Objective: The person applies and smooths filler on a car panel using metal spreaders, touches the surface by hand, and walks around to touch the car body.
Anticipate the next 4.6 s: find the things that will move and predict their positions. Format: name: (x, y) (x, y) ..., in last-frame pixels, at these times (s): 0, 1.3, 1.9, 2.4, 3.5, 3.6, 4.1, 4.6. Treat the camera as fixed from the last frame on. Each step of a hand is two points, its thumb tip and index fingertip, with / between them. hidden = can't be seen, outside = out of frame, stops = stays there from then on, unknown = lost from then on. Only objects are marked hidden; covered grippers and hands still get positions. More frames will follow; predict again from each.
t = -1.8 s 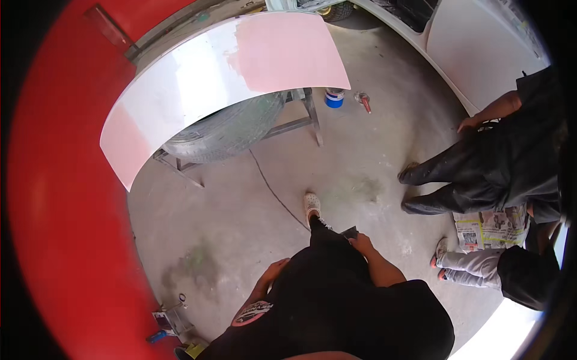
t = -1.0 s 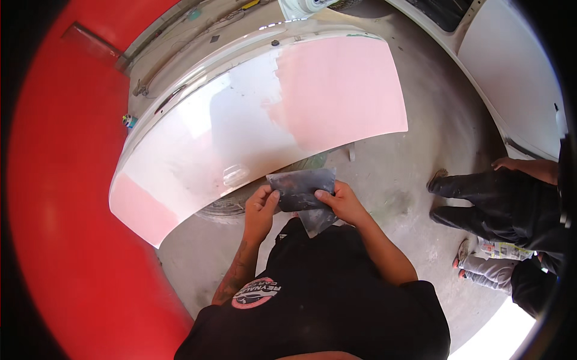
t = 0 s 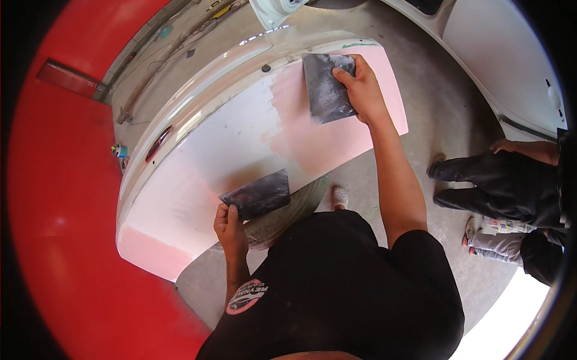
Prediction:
dark metal filler spreader: (258, 195) (264, 191) (259, 188) (253, 194) (247, 199) (247, 200) (252, 198) (250, 204)
dark metal filler spreader: (329, 87) (316, 89) (310, 92) (322, 91) (302, 98) (317, 92) (297, 102) (305, 95)
left hand: (232, 205)/(237, 205) (235, 198)/(240, 197) (228, 195)/(234, 191) (223, 201)/(228, 198) (217, 210)/(224, 205) (217, 210)/(224, 206) (222, 208)/(227, 203) (220, 213)/(225, 208)
right hand: (331, 71)/(332, 61) (325, 70)/(329, 57) (323, 73)/(328, 61) (329, 73)/(334, 63) (310, 80)/(316, 68) (320, 76)/(325, 65) (309, 82)/(316, 69) (307, 80)/(314, 68)

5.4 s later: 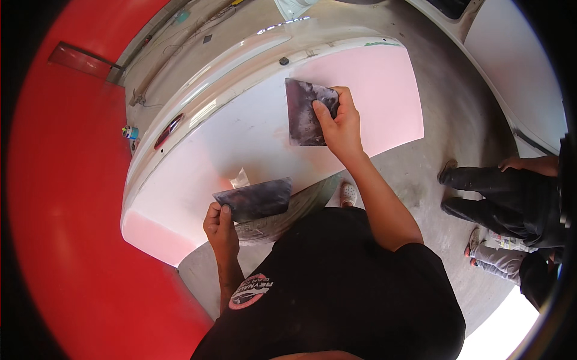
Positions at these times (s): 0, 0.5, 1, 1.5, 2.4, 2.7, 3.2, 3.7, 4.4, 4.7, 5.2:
dark metal filler spreader: (255, 200) (246, 205) (252, 199) (245, 205) (266, 207) (254, 214) (199, 155) (394, 176) (321, 128) (322, 148) (331, 144)
dark metal filler spreader: (311, 112) (288, 139) (251, 125) (280, 124) (335, 91) (344, 84) (278, 201) (393, 206) (421, 159) (415, 144) (406, 112)
left hand: (225, 207)/(230, 204) (217, 212)/(221, 210) (219, 208)/(224, 205) (215, 209)/(220, 210) (230, 190)/(237, 192) (221, 199)/(228, 201) (162, 171)/(172, 146) (318, 237)/(325, 220) (312, 148)/(313, 137) (313, 166)/(312, 154) (325, 161)/(320, 159)
right hand: (314, 105)/(323, 95) (286, 130)/(293, 120) (261, 113)/(269, 100) (287, 115)/(294, 99) (348, 73)/(352, 67) (349, 74)/(354, 67) (281, 205)/(265, 180) (400, 188)/(400, 183) (427, 157)/(425, 155) (421, 138)/(417, 137) (415, 107)/(409, 104)

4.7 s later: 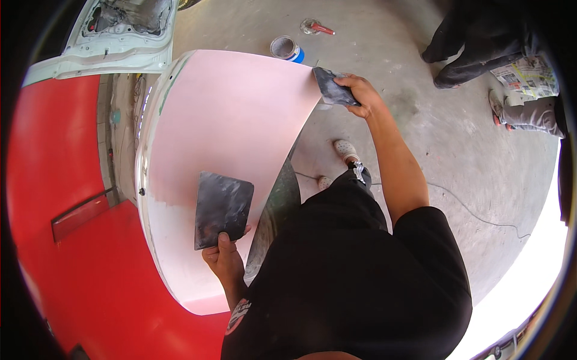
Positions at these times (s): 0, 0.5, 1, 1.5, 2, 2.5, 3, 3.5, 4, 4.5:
dark metal filler spreader: (222, 209) (221, 205) (227, 201) (233, 198) (225, 210) (221, 208) (225, 216) (224, 220) (233, 213) (226, 219)
dark metal filler spreader: (335, 87) (293, 72) (256, 58) (231, 51) (295, 16) (355, 95) (330, 84) (265, 59) (226, 53) (306, 88)
left hand: (221, 233)/(220, 218) (219, 231)/(224, 221) (224, 230)/(227, 219) (231, 229)/(232, 215) (226, 237)/(226, 222) (210, 235)/(213, 218) (215, 243)/(216, 228) (217, 246)/(219, 233) (224, 241)/(228, 227) (218, 245)/(221, 231)
right hand: (336, 77)/(334, 78) (293, 61)/(292, 59) (256, 49)/(256, 52) (231, 40)/(230, 43) (303, 12)/(301, 15) (357, 86)/(354, 87) (331, 72)/(327, 71) (263, 48)/(263, 52) (225, 40)/(226, 45) (312, 76)/(312, 71)

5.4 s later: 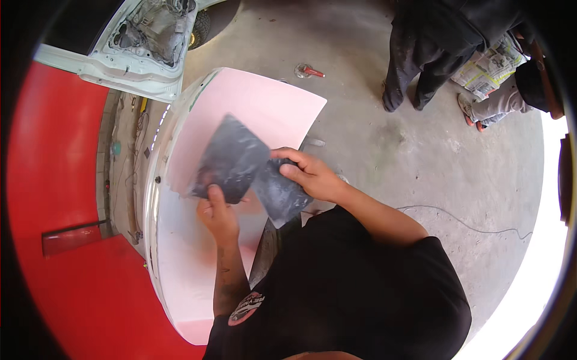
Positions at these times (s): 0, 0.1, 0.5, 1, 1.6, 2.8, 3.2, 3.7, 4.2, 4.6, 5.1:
dark metal filler spreader: (231, 159) (274, 154) (373, 144) (430, 157) (388, 172) (389, 207) (402, 203) (364, 189) (375, 199) (357, 213) (264, 155)
dark metal filler spreader: (282, 191) (304, 197) (375, 186) (419, 187) (390, 203) (385, 235) (394, 226) (370, 205) (349, 173) (328, 143) (297, 104)
left hand: (197, 195)/(210, 183) (258, 179)/(265, 178) (239, 83)/(212, 65) (293, 93)/(281, 65) (291, 115)/(283, 86) (258, 142)/(246, 109) (265, 97)/(253, 67) unknown
right hand: (277, 178)/(271, 161) (300, 170)/(293, 157) (386, 162)/(385, 155) (434, 171)/(433, 166) (396, 184)/(399, 177) (395, 223)/(399, 213) (407, 219)/(417, 203) (385, 187)/(379, 176) (376, 176)/(368, 187) (341, 172)/(348, 184) (229, 126)/(245, 122)

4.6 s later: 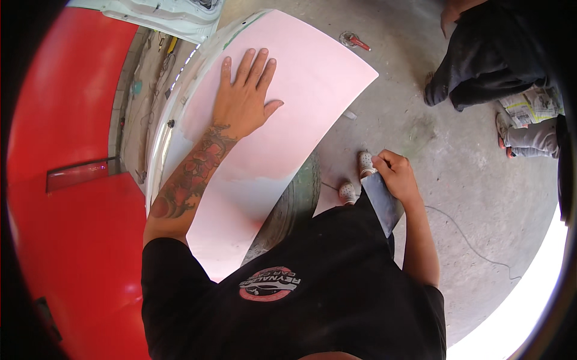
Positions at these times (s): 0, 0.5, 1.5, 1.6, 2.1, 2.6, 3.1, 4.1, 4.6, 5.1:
dark metal filler spreader: (382, 202) (298, 115) (372, 162) (388, 182) (400, 246) (403, 229) (398, 232) (399, 222) (393, 225) (394, 226)
dark metal filler spreader: (373, 121) (349, 69) (403, 142) hidden hidden hidden hidden hidden hidden hidden
left hand: (277, 105)/(272, 65) (263, 176)/(255, 142) (249, 181)/(238, 143) (250, 164)/(241, 123) (315, 64)/(310, 26) (303, 77)/(298, 39) (292, 102)/(285, 63) (268, 166)/(263, 129) (285, 104)/(280, 63) unknown
right hand: (377, 154)/(380, 169) (265, 75)/(284, 75) (357, 126)/(365, 132) (381, 148)/(388, 158) (405, 229)/(405, 233) (410, 209)/(408, 218) (405, 213)/(404, 221) (405, 207)/(404, 207) (400, 210)/(398, 209) (403, 209)/(400, 217)

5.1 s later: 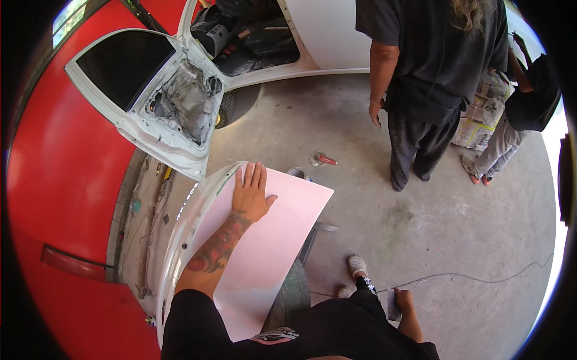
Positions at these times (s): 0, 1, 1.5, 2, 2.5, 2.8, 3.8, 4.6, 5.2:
dark metal filler spreader: (393, 305) (394, 300) (394, 302) (395, 299) (395, 300) (396, 301) (289, 210) (302, 211) (381, 287)
right hand: (396, 288)/(396, 296) (393, 284)/(395, 288) (395, 284)/(397, 290) (396, 283)/(396, 287) (395, 285)/(397, 290) (396, 283)/(398, 290) (266, 186)/(276, 184) (277, 189)/(284, 189) (371, 269)/(372, 270)

